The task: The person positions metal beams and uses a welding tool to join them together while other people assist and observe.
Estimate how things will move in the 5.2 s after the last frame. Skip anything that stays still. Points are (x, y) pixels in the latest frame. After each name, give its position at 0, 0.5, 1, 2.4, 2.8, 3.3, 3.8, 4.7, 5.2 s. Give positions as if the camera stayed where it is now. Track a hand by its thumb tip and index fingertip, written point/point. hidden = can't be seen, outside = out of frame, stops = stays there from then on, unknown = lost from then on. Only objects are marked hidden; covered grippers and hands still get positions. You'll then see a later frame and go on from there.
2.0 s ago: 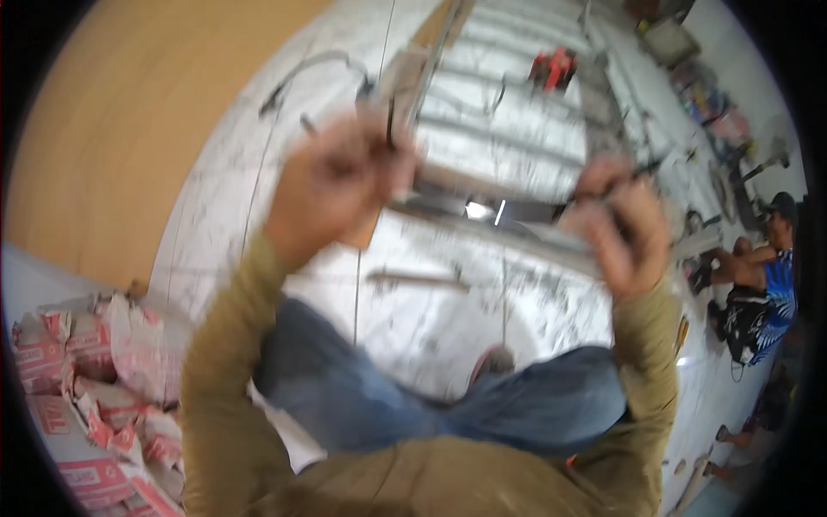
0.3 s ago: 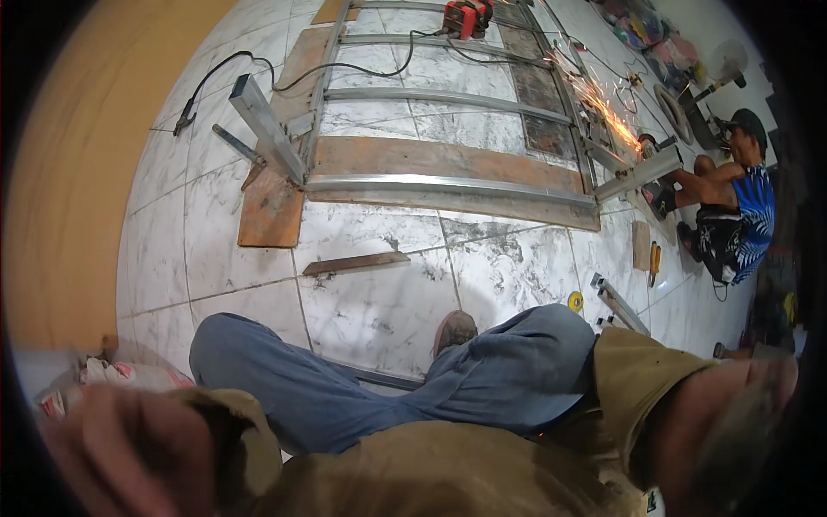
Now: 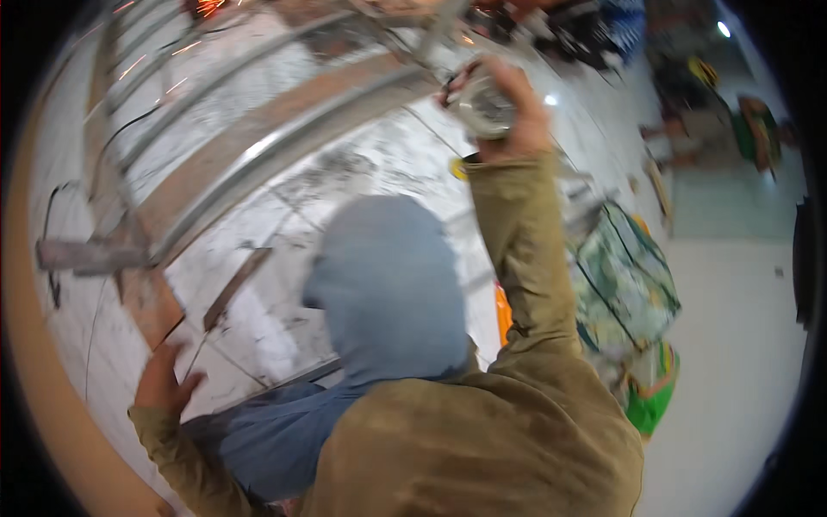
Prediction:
grey tape measure: (485, 106) (484, 263) (455, 200) (455, 200) (455, 200) (455, 200) (455, 200) (455, 200) hidden
small paintbrush with yellowish bristles: hidden (533, 238) (533, 238) hidden (543, 236) (570, 233) (578, 216) (570, 216) (570, 216)
left hand: (190, 362)/(183, 335) (214, 336)/(212, 315) (200, 337)/(197, 319) (216, 304)/(209, 289) (209, 320)/(209, 307) (214, 303)/(212, 291) (210, 312)/(211, 299) (216, 327)/(212, 315) (324, 256)/(319, 231)
right hand: (501, 66)/(480, 58) (485, 244)/(487, 244) (477, 200)/(484, 196) (445, 109)/(445, 105) (538, 250)/(547, 246) (535, 233)/(543, 227) (577, 224)/(585, 226) (563, 227)/(574, 235) (251, 186)/(268, 180)

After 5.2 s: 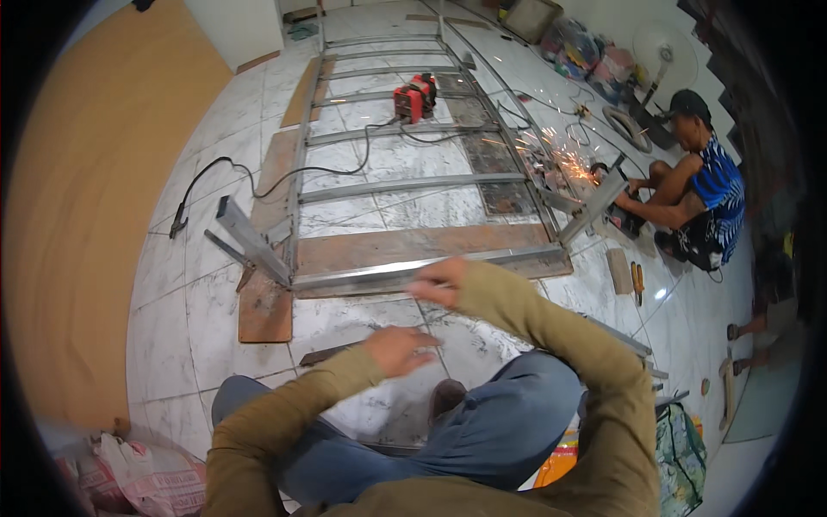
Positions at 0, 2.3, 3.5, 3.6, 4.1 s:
right hand: (418, 292)/(424, 291) (339, 332)/(331, 315) (346, 330)/(341, 311) (338, 331)/(334, 311) (339, 326)/(336, 306)

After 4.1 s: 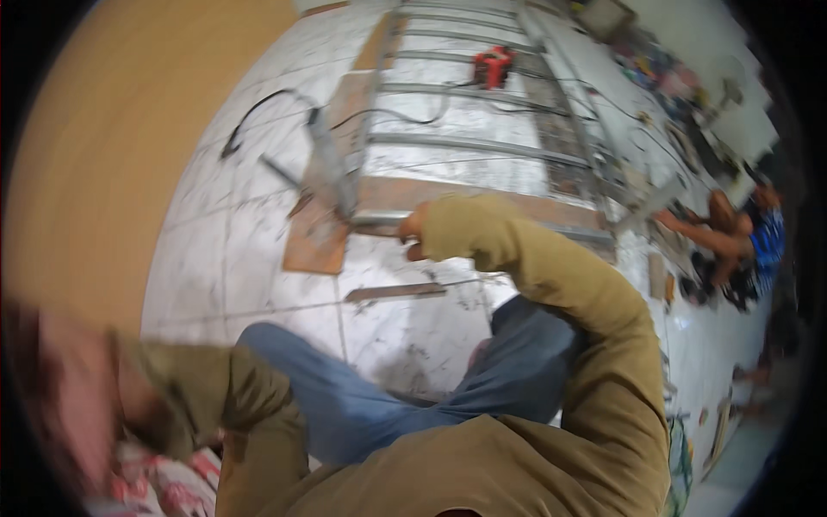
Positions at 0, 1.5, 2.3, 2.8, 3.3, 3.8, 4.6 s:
long brown wooden plank: (478, 200) (453, 225) (461, 234) (502, 253) (458, 244) (467, 241) (477, 247)
left hand: (27, 303)/(22, 252) (429, 235)/(432, 222) (418, 233)/(425, 220) (314, 334)/(318, 318) (355, 277)/(345, 250) (357, 274)/(342, 251) (301, 261)/(291, 250)
right hand: (411, 260)/(407, 242) (418, 194)/(418, 183) (438, 205)/(435, 201) (464, 210)/(464, 202) (460, 212)/(456, 207) (465, 208)/(461, 206) (479, 206)/(482, 207)

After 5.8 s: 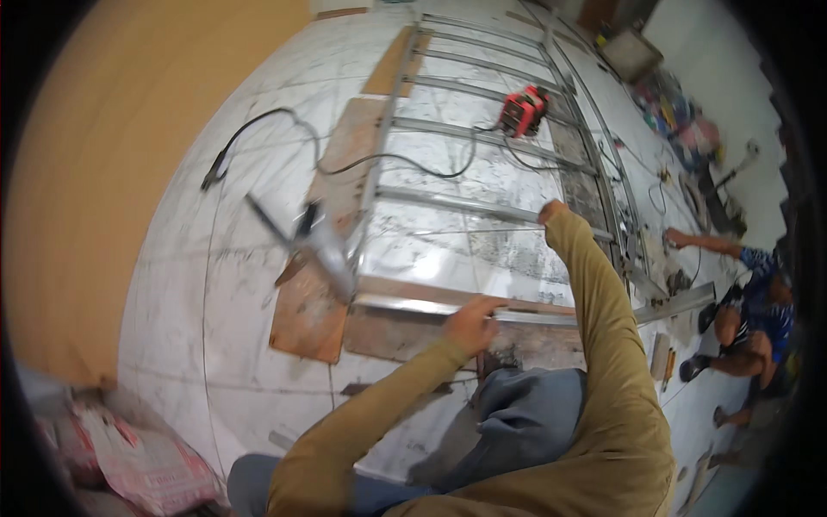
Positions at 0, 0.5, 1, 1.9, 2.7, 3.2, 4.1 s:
left hand: (496, 320)/(502, 301) (443, 241)/(440, 205) (441, 247)/(438, 214) (451, 222)/(449, 208) (446, 322)/(447, 318) (182, 318)/(167, 320) (181, 316)/(164, 319)
right hand: (538, 221)/(541, 219) (521, 126)/(524, 131) (505, 113)/(507, 115) (516, 111)/(520, 111) (466, 176)/(461, 165) (298, 43)/(298, 38) (211, 175)/(209, 173)

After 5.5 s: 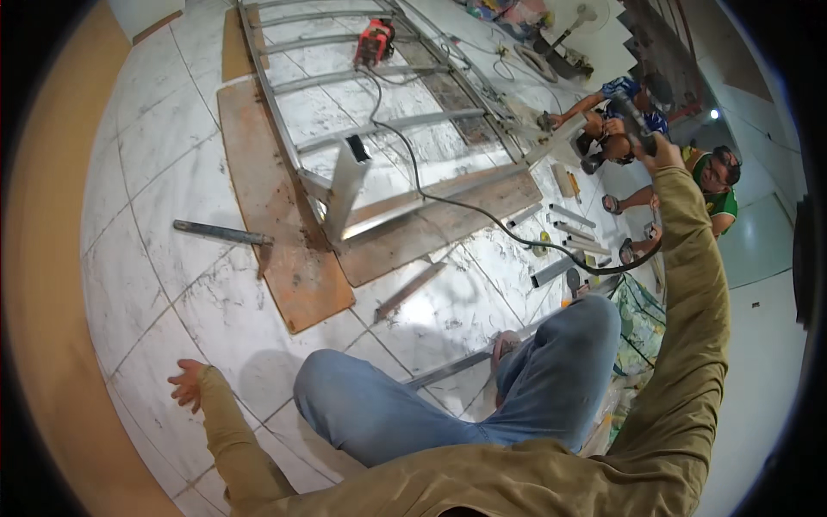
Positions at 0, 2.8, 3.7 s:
black welding electrode holder: (636, 125) (627, 201) (566, 177)
short angle-cut metal bar: (410, 291) (410, 291) (389, 215)
left hand: (181, 364)/(170, 380) (681, 410)/(677, 378) (400, 206)/(380, 206)
right hand: (641, 145)/(649, 131) (603, 218)/(626, 185) (567, 203)/(577, 178)

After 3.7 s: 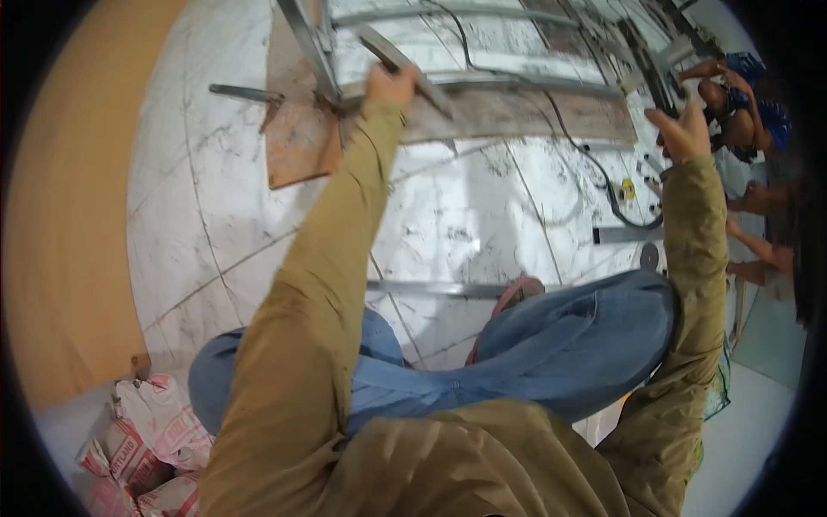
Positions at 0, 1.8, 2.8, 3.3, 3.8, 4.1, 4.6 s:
black welding electrode holder: (659, 84) (674, 132) (669, 146) (665, 154) (667, 147) (671, 140) (650, 118)
short angle-cut metal bar: (404, 70) (426, 79) hidden hidden hidden (434, 81) (426, 83)
left hand: (440, 77)/(422, 78) (389, 54)/(369, 56) (387, 55)/(372, 56) (380, 48)/(362, 48) (385, 48)/(366, 48) (400, 52)/(377, 54) (418, 35)/(407, 31)
right hand: (660, 124)/(680, 102) (653, 134)/(661, 113) unknown

